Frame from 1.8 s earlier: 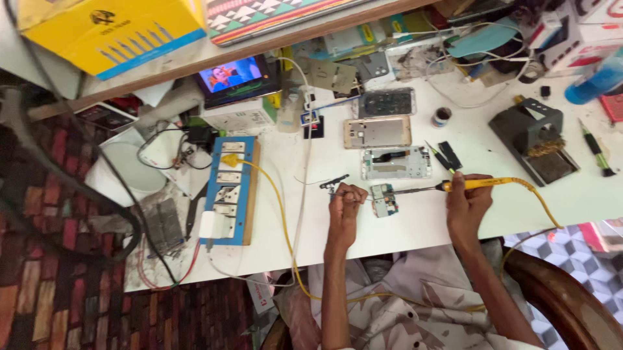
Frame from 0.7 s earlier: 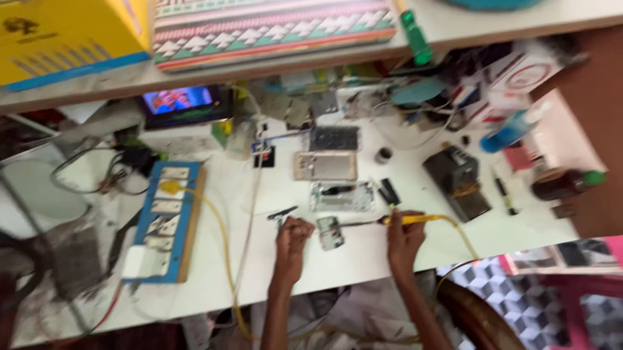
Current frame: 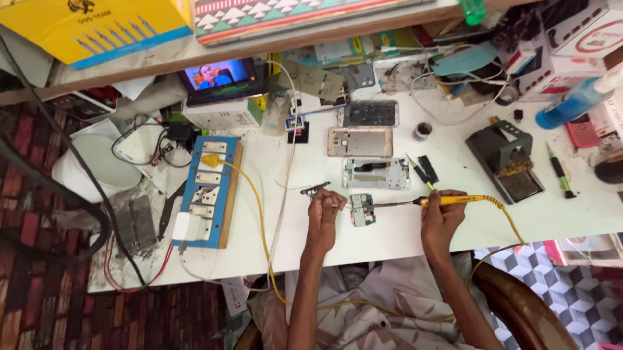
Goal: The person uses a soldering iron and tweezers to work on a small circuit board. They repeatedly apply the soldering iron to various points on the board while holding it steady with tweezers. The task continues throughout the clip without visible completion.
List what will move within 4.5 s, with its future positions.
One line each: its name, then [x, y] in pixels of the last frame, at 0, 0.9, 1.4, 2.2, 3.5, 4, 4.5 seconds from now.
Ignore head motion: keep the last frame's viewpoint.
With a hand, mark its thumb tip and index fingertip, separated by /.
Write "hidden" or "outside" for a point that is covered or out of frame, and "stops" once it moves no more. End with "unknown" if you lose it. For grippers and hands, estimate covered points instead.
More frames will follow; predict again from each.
left hand: [331, 194]/[336, 202] [335, 197]/[330, 185] [338, 201]/[321, 186] [335, 204]/[331, 196] [329, 199]/[321, 186] [333, 200]/[325, 185] [334, 201]/[327, 190]

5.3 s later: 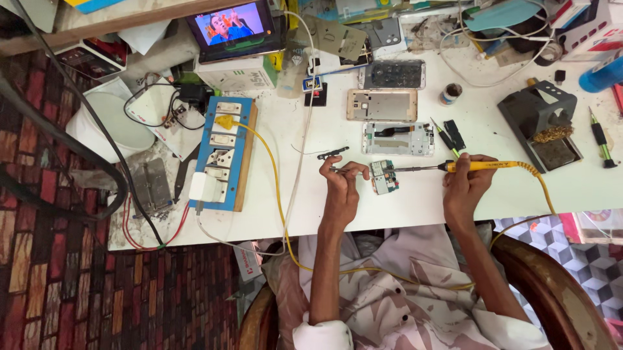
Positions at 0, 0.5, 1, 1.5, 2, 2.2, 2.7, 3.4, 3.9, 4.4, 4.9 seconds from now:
yellow soldering iron: [458, 166] [457, 167] [457, 167] [459, 169] [459, 168] [460, 168] [458, 167] [458, 167] [458, 168] [461, 171] [455, 188]
right hand: [465, 155]/[469, 159] [463, 155]/[469, 160] [465, 155]/[470, 158] [467, 156]/[471, 160] [467, 156]/[471, 160] [467, 155]/[472, 161] [465, 155]/[471, 161] [464, 155]/[471, 160] [466, 155]/[472, 161] [469, 161]/[479, 164] [462, 181]/[476, 184]

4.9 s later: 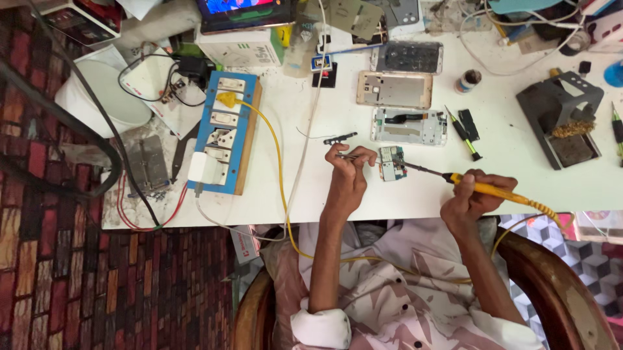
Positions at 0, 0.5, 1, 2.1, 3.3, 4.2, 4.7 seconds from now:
yellow soldering iron: [462, 181] [467, 172] [479, 167] [485, 161] [471, 172] [472, 168] [472, 165]
right hand: [471, 174]/[485, 178] [477, 163]/[491, 169] [500, 159]/[499, 158] [489, 158]/[492, 166] [474, 160]/[484, 165] [477, 157]/[489, 158] [477, 155]/[485, 159]

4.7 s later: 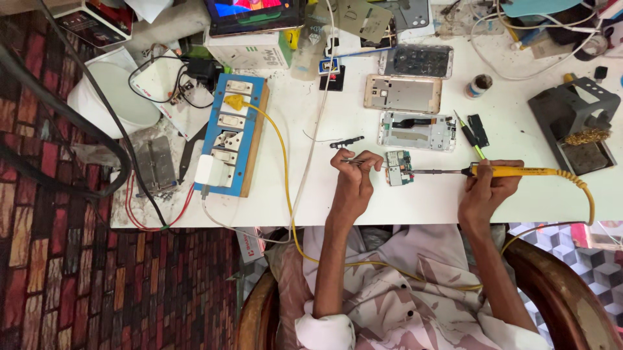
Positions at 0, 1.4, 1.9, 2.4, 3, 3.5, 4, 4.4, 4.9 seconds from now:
right hand: [487, 160]/[495, 165] [487, 169]/[510, 161] [487, 167]/[500, 165] [486, 167]/[497, 168] [485, 167]/[488, 177] [488, 170]/[489, 181] [490, 167]/[488, 180] stops

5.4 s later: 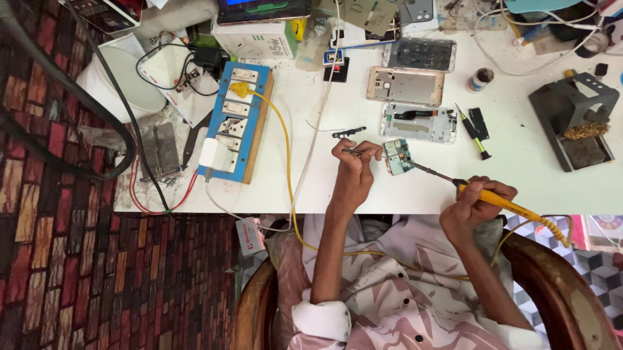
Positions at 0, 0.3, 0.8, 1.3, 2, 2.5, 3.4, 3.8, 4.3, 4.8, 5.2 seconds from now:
yellow soldering iron: [469, 191] [451, 194] [454, 211] [443, 223] [420, 236] [419, 234] [420, 235] [419, 233] [419, 230] stops
right hand: [476, 181]/[484, 186] [447, 186]/[463, 188] [446, 212]/[462, 209] [433, 221]/[452, 221] [408, 227]/[426, 233] [410, 229]/[415, 228] [412, 228]/[417, 230] [410, 227]/[415, 227] [409, 225]/[413, 223] [409, 224]/[411, 220] [409, 223]/[409, 219]

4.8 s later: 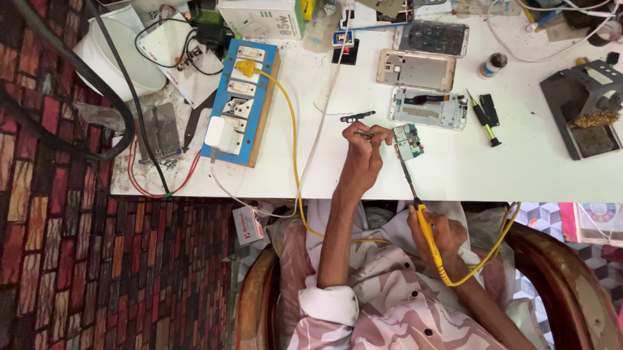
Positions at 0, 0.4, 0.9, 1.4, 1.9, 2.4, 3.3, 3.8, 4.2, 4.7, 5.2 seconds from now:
yellow soldering iron: [422, 217] [423, 215] [423, 214] [422, 209] [423, 218] [461, 235] [496, 164] [486, 166] [487, 165] [497, 164] [488, 154]
small circuit board: [408, 141] [408, 142] [409, 142] [409, 141] [409, 142] [407, 141] [409, 146] [407, 154] [408, 155] [403, 147] [402, 147]
metal tweezers: [368, 134] [368, 135] [368, 135] [369, 135] [368, 135] [365, 133] [371, 134] [364, 128] [389, 124] [357, 138] [367, 133]
left hand: [380, 133]/[367, 134] [379, 134]/[367, 134] [379, 135]/[367, 135] [379, 136]/[369, 135] [378, 135]/[367, 136] [374, 131]/[364, 129] [374, 130]/[365, 122] [364, 119]/[353, 107] [394, 120]/[388, 108] [368, 134]/[357, 125] [375, 129]/[367, 122]
right hand: [414, 212]/[416, 208] [414, 211]/[414, 207] [412, 209]/[419, 205] [412, 206]/[413, 198] [411, 211]/[424, 220] [450, 230]/[465, 233] [510, 152]/[503, 161] [496, 153]/[493, 163] [496, 152]/[491, 160] [511, 150]/[500, 161] [495, 145]/[490, 149]

